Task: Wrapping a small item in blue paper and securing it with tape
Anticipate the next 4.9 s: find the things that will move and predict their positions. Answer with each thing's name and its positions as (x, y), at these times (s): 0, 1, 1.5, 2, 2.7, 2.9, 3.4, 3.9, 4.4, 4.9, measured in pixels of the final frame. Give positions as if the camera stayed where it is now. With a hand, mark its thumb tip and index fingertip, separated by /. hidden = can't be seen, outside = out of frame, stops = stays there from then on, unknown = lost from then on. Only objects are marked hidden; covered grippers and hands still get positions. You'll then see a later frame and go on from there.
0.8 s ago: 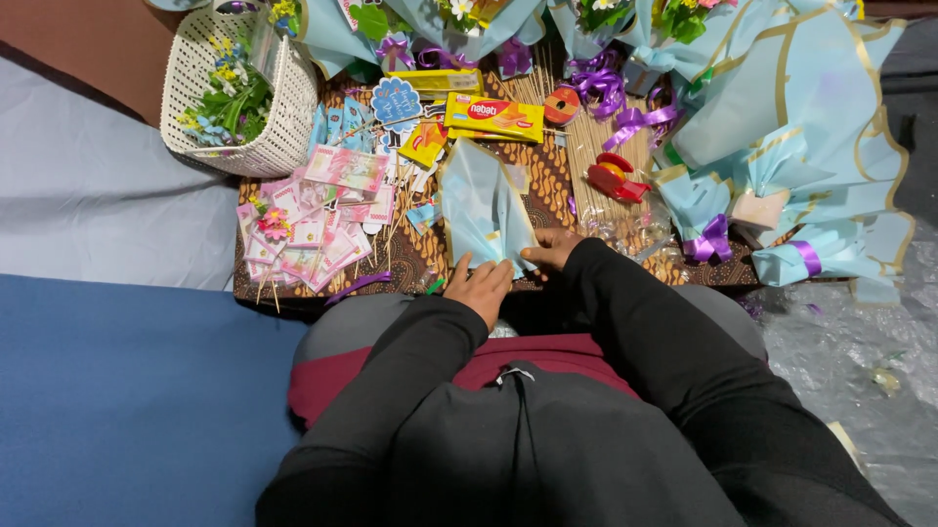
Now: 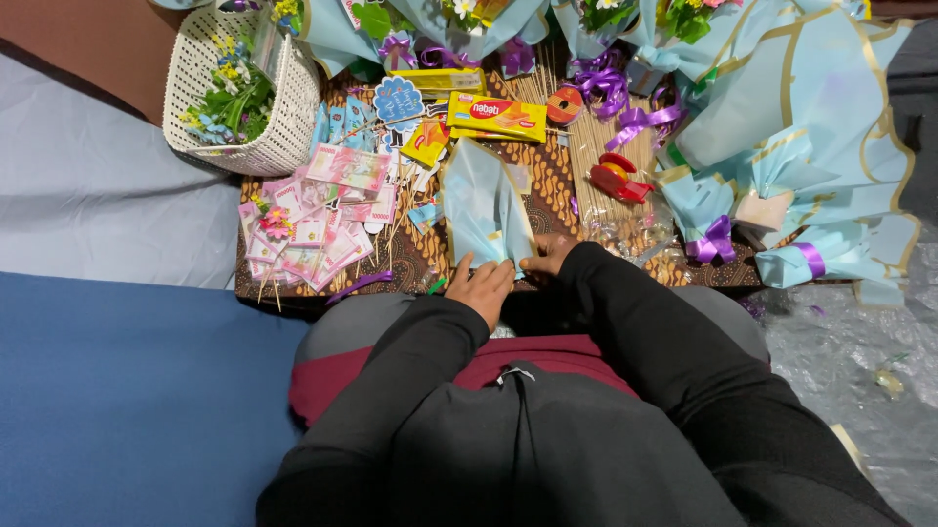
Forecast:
red tape dispenser: (617, 179) (617, 179) (617, 179) (617, 179) (617, 179) (617, 179) (617, 179) (617, 179) (610, 174) (539, 304)
left hand: (495, 294)/(512, 272) (502, 287)/(514, 269) (501, 287)/(515, 271) (503, 293)/(516, 271) (504, 286)/(515, 269) (506, 286)/(515, 268) (506, 293)/(517, 268) (507, 294)/(517, 268) (512, 299)/(518, 270) (528, 314)/(518, 271)
right hand: (518, 263)/(525, 260) (517, 261)/(533, 262) (512, 264)/(532, 271) (514, 258)/(534, 267) (543, 222)/(552, 232) (517, 236)/(533, 240) (579, 216)/(585, 216) (662, 193)/(662, 185) (599, 185)/(620, 161) (546, 319)/(546, 290)

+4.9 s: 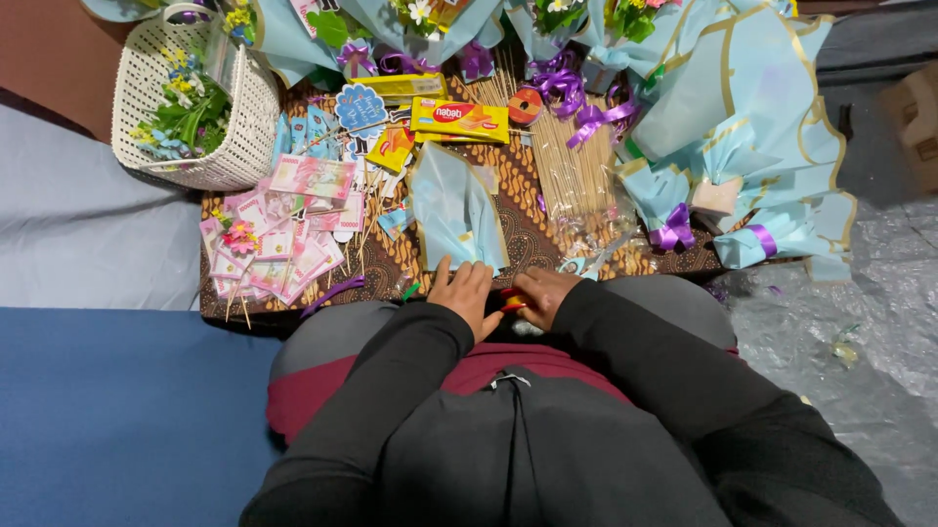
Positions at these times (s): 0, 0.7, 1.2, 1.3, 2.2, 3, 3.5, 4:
right hand: (520, 316)/(517, 287) (502, 316)/(494, 289) (512, 250)/(514, 237) (497, 257)/(508, 250) (481, 260)/(498, 253) (482, 259)/(500, 263) (496, 237)/(496, 233) (498, 242)/(506, 247)

